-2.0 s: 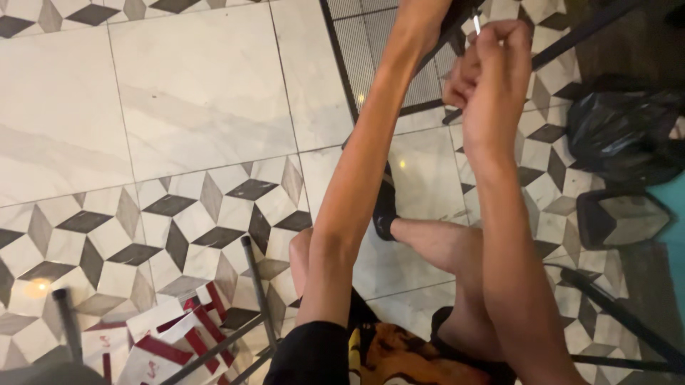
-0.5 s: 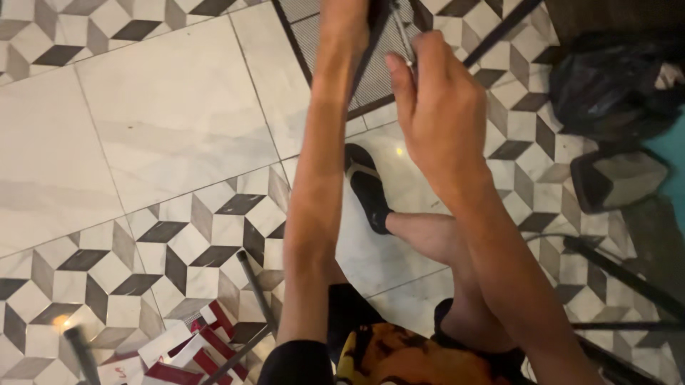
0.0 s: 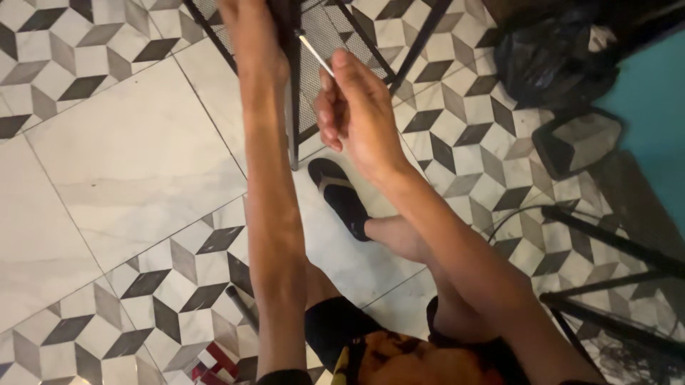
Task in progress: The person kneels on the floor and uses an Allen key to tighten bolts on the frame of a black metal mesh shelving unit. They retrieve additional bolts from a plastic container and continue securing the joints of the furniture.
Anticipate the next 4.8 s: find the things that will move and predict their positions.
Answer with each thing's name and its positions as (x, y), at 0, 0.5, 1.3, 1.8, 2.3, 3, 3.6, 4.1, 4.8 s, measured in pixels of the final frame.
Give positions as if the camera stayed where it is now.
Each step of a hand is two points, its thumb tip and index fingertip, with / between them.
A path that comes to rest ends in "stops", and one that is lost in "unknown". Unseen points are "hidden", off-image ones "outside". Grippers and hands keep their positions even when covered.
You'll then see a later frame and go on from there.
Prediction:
silver Allen key: (319, 59) (336, 25) (323, 53) (325, 62) (321, 56) (318, 65) (318, 58) (322, 53) (307, 65)
black metal mesh shelving unit: (310, 48) (311, 39) (313, 23) (305, 35) (297, 46) (294, 23) (293, 25) (292, 20) (290, 11)
right hand: (345, 55)/(330, 87) (364, 22)/(344, 57) (353, 56)/(338, 89) (350, 71)/(338, 86) (335, 65)/(333, 99) (314, 86)/(331, 76) (336, 70)/(352, 74) (335, 62)/(342, 79) (295, 91)/(315, 79)

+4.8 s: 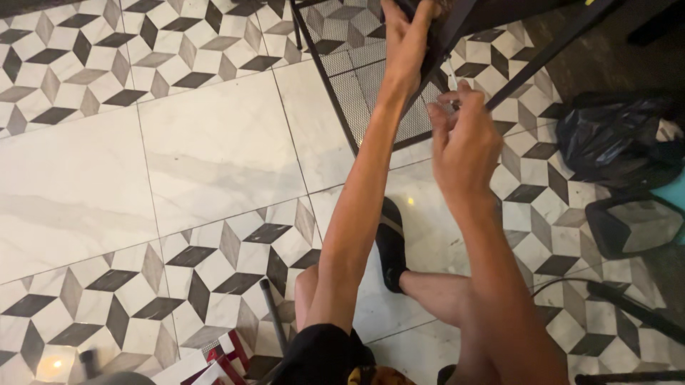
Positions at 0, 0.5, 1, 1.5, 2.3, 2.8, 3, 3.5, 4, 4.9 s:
right hand: (439, 98)/(454, 94) (481, 83)/(470, 92) (456, 90)/(473, 105) (466, 89)/(456, 105) (463, 87)/(470, 95) (472, 90)/(470, 96) (463, 92)/(474, 100) (473, 88)/(447, 118) (466, 87)/(455, 126) (456, 91)/(453, 97)

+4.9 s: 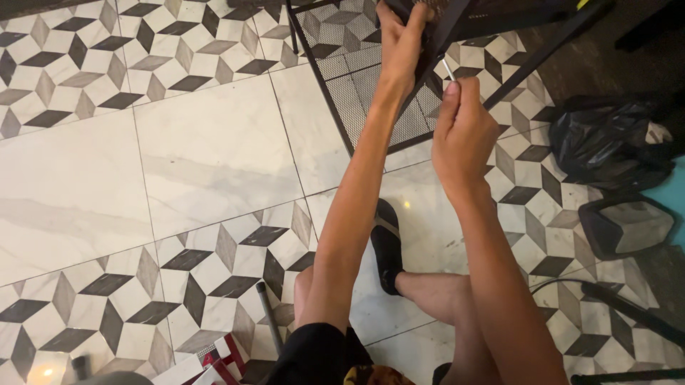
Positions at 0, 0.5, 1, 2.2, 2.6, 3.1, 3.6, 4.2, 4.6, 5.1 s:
black metal mesh shelving unit: (414, 56) (414, 57) (413, 59) (418, 55) (413, 53) (417, 50) (424, 48) (427, 37) (425, 43) (422, 46)
left hand: (423, 4)/outside (423, 0)/outside (424, 2)/(411, 2) (424, 4)/outside (426, 0)/outside (423, 2)/outside (423, 2)/outside (423, 4)/outside stops
right hand: (452, 87)/(449, 93) (452, 76)/(457, 86) (457, 71)/(439, 102) (457, 80)/(459, 88) (450, 74)/(459, 87) (467, 80)/(471, 82) (445, 81)/(479, 88) (456, 78)/(452, 101) (451, 88)/(452, 102) (463, 75)/(461, 111)

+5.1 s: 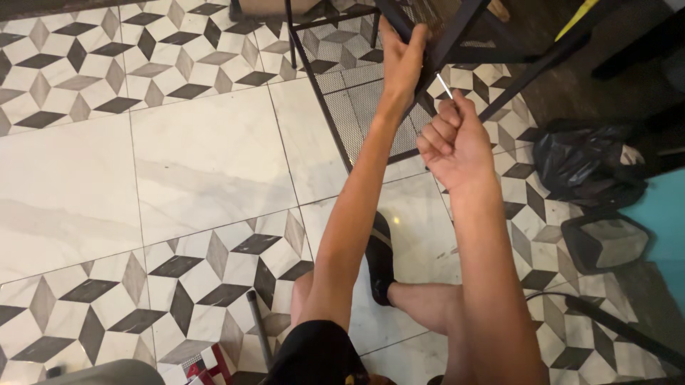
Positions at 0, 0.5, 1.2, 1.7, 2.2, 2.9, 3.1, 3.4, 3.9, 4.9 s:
left hand: (423, 27)/(396, 8) (422, 29)/(391, 8) (422, 19)/(405, 9) (422, 23)/(417, 32) (423, 24)/(416, 29) (423, 23)/(416, 26) (423, 24)/(420, 34) (423, 26)/(419, 42) (424, 19)/(414, 21) (430, 15)/(402, 9)
right hand: (458, 90)/(457, 123) (436, 108)/(456, 114) (462, 92)/(450, 108) (445, 99)/(473, 108) (444, 104)/(469, 122) (458, 84)/(450, 116) (458, 90)/(450, 129) (453, 86)/(446, 118) (456, 86)/(445, 116) (464, 91)/(452, 120)

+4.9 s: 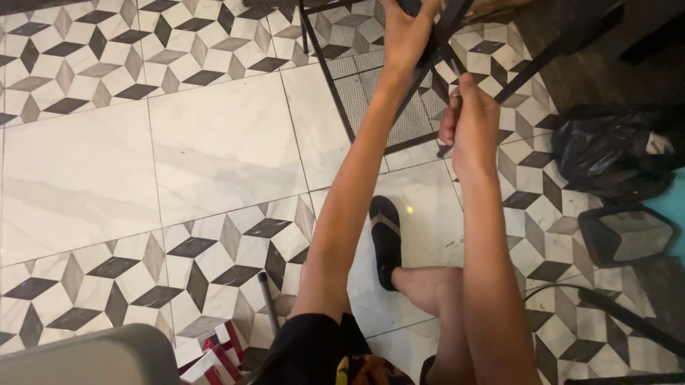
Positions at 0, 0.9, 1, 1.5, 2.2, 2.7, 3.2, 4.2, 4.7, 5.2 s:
silver Allen key: (456, 73) (451, 78) (454, 79) (358, 68) hidden hidden hidden hidden hidden hidden
black metal mesh shelving unit: (423, 51) (416, 56) (416, 56) (413, 92) stops
left hand: outside (403, 13)/(406, 11) (398, 17)/(403, 13) (338, 56)/(357, 49) (321, 81)/(324, 79) (318, 144)/(316, 146) outside/(5, 297) outside outside unknown
right hand: (468, 74)/(456, 104) (466, 70)/(447, 93) (470, 71)/(450, 92) (367, 76)/(357, 96) (340, 91)/(332, 104) (340, 142)/(336, 156) unknown

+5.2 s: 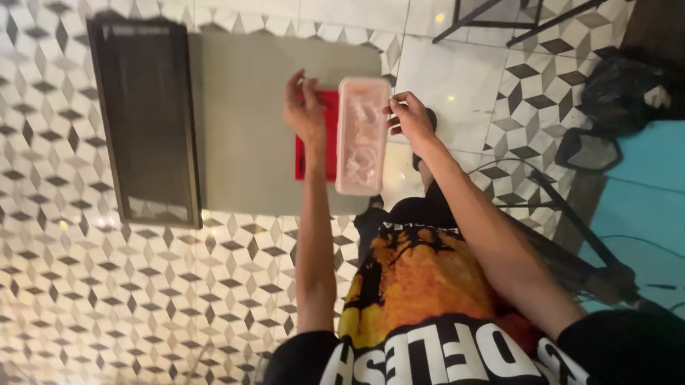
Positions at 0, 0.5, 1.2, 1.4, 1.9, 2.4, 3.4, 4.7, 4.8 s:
silver Allen key: (392, 101) (520, 40) (572, 76) (597, 59) (654, 21) outside (637, 3) (667, 4) (668, 4)
black metal mesh shelving unit: (503, 13) (503, 13) (503, 13) (503, 13) (503, 13) outside outside stops
small black bolt: hidden (528, 25) (570, 70) hidden hidden hidden hidden outside outside
left hand: (310, 82)/(307, 73) (523, 19)/(520, 17) (570, 62)/(565, 60) (570, 67)/(564, 66) (564, 30)/(548, 30) outside outside outside outside
right hand: (393, 100)/(391, 103) (523, 39)/(520, 47) (579, 67)/(571, 76) (581, 68)/(576, 73) (628, 20)/(630, 22) outside outside outside outside

